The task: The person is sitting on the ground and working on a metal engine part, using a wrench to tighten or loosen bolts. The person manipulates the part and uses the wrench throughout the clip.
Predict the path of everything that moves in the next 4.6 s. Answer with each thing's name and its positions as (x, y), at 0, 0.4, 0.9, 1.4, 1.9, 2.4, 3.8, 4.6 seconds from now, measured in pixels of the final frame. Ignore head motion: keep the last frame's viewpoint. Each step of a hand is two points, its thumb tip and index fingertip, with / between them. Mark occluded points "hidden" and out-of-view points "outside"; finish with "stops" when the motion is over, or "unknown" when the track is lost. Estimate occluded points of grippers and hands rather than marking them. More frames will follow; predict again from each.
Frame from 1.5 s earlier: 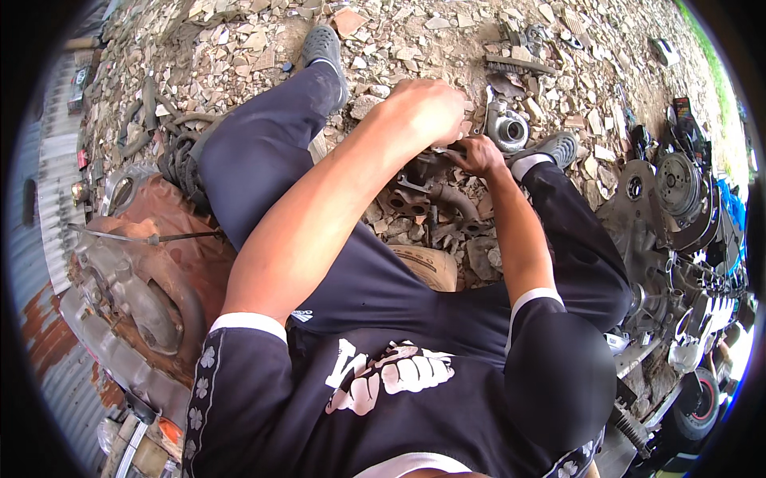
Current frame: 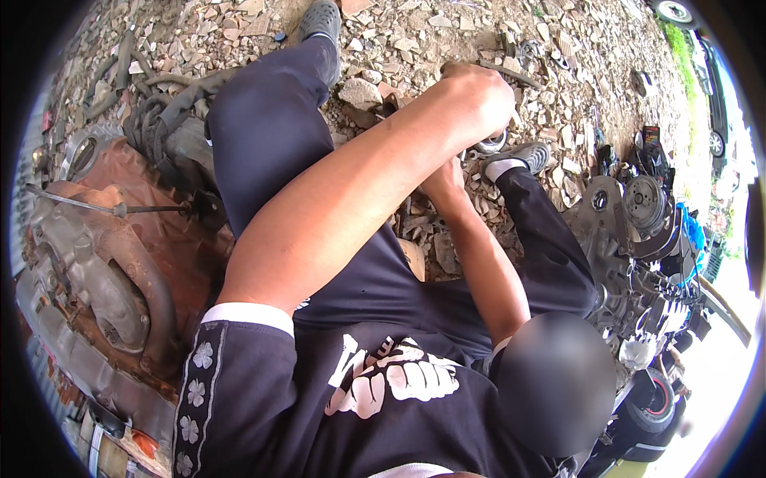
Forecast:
left hand: (487, 118)/(478, 112) (485, 122)/(477, 115) (470, 120)/(463, 112) (477, 119)/(469, 115) (480, 117)/(474, 112) (479, 120)/(474, 114) (472, 119)/(467, 113) (474, 127)/(471, 116)
right hand: (425, 148)/(424, 153) (428, 138)/(432, 132) (443, 152)/(445, 147) (452, 157)/(446, 150) (434, 144)/(434, 153) (432, 149)/(432, 155) (419, 139)/(438, 139) (418, 144)/(435, 143)

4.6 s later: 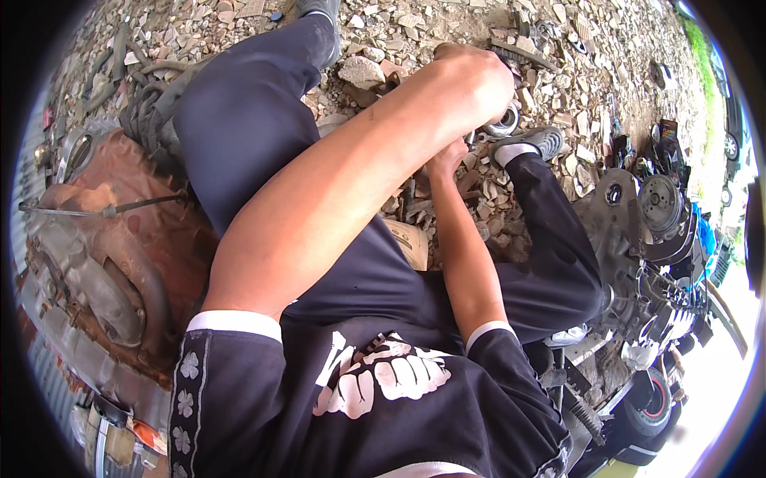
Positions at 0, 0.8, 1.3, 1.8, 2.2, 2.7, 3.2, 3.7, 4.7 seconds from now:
left hand: (480, 110)/(478, 98) (481, 109)/(470, 96) (479, 112)/(462, 96) (472, 112)/(475, 98) (479, 111)/(481, 99) (490, 111)/(481, 102) (469, 106)/(471, 94) stops
right hand: (423, 125)/(442, 124) (425, 124)/(440, 126) (426, 124)/(444, 115) (435, 127)/(455, 125) (441, 129)/(438, 126) (439, 128)/(431, 123) (434, 118)/(460, 117) (429, 130)/(435, 116) (423, 121)/(433, 111)

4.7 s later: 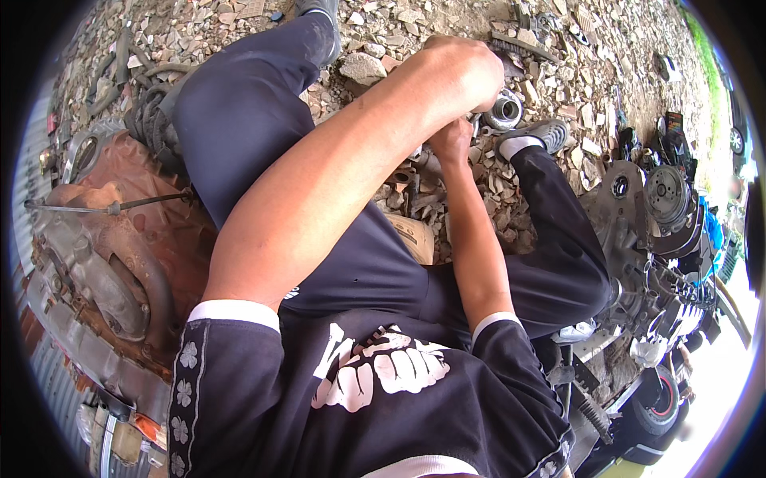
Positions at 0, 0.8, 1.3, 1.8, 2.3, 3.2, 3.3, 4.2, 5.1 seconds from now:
left hand: (468, 103)/(469, 87) (470, 102)/(473, 87) (483, 103)/(469, 91) (482, 104)/(468, 91) (478, 104)/(462, 92) (425, 88)/(423, 72) (423, 88)/(417, 71) (393, 121)/(379, 73) (398, 119)/(379, 91)
right hand: (426, 116)/(436, 106) (429, 119)/(448, 120) (428, 117)/(450, 116) (424, 119)/(451, 111) (457, 118)/(468, 120) (461, 130)/(457, 132) (460, 132)/(456, 133) (449, 130)/(444, 118) (457, 139)/(451, 126)

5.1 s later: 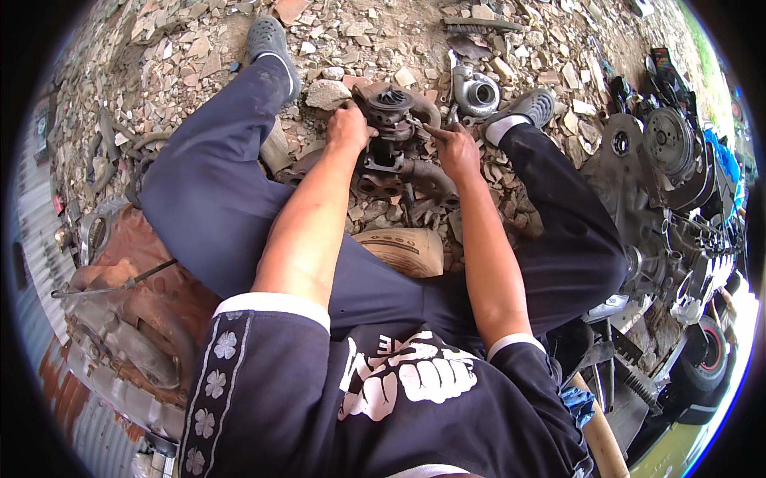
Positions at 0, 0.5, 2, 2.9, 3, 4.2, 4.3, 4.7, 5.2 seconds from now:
left hand: (375, 133)/(350, 110) (375, 133)/(351, 107) (447, 88)/(425, 31) (445, 92)/(433, 35) (447, 93)/(435, 36) (453, 96)/(444, 42) (458, 95)/(449, 42) (463, 99)/(451, 43) (464, 99)/(448, 47)
right hand: (436, 139)/(427, 127) (418, 131)/(419, 131) (432, 129)/(433, 133) (430, 135)/(423, 127) (427, 134)/(423, 130) (443, 129)/(439, 131) stops

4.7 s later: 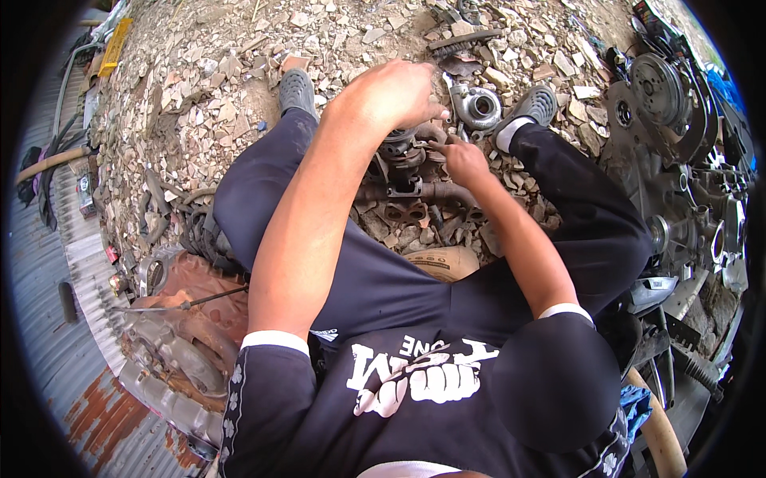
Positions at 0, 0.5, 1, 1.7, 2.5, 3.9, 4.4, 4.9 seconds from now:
small metal wrench: (427, 146) (436, 143) (439, 149) (439, 146) (436, 151) (449, 152) (435, 149) (434, 143)
left hand: (441, 116)/(422, 70) (442, 116)/(420, 74) (447, 111)/(425, 92) (446, 119)/(427, 107) (452, 117)/(426, 100) (457, 98)/(431, 83) (447, 101)/(429, 91) (451, 111)/(429, 88)

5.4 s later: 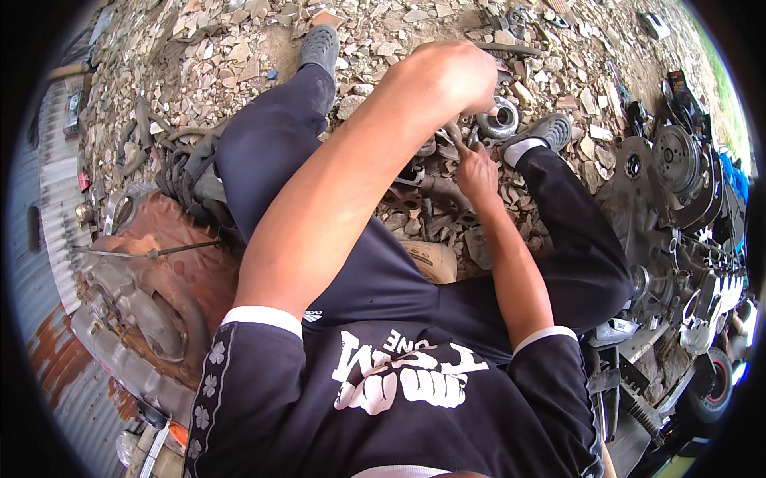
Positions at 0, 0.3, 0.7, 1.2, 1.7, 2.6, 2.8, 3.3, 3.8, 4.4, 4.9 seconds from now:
small metal wrench: (450, 139) (444, 153) (451, 143) (461, 130) (455, 134) (444, 141) (449, 143) hidden hidden (447, 143) (462, 135)
left hand: (487, 110)/(470, 76) (490, 109)/(472, 81) (490, 115)/(471, 92) (483, 108)/(465, 85) (496, 107)/(475, 86) (486, 116)/(468, 96) (485, 115)/(469, 94) (495, 115)/(473, 94) (473, 111)/(467, 94) (468, 121)/(459, 78) (473, 110)/(460, 76)
right hand: (467, 158)/(458, 139) (448, 159)/(441, 143) (447, 149)/(443, 141) (476, 153)/(459, 130) (443, 153)/(440, 144) (456, 151)/(451, 141) (454, 150)/(450, 142) (449, 154)/(439, 146) (449, 149)/(439, 142) (450, 152)/(446, 143) (465, 143)/(463, 129)

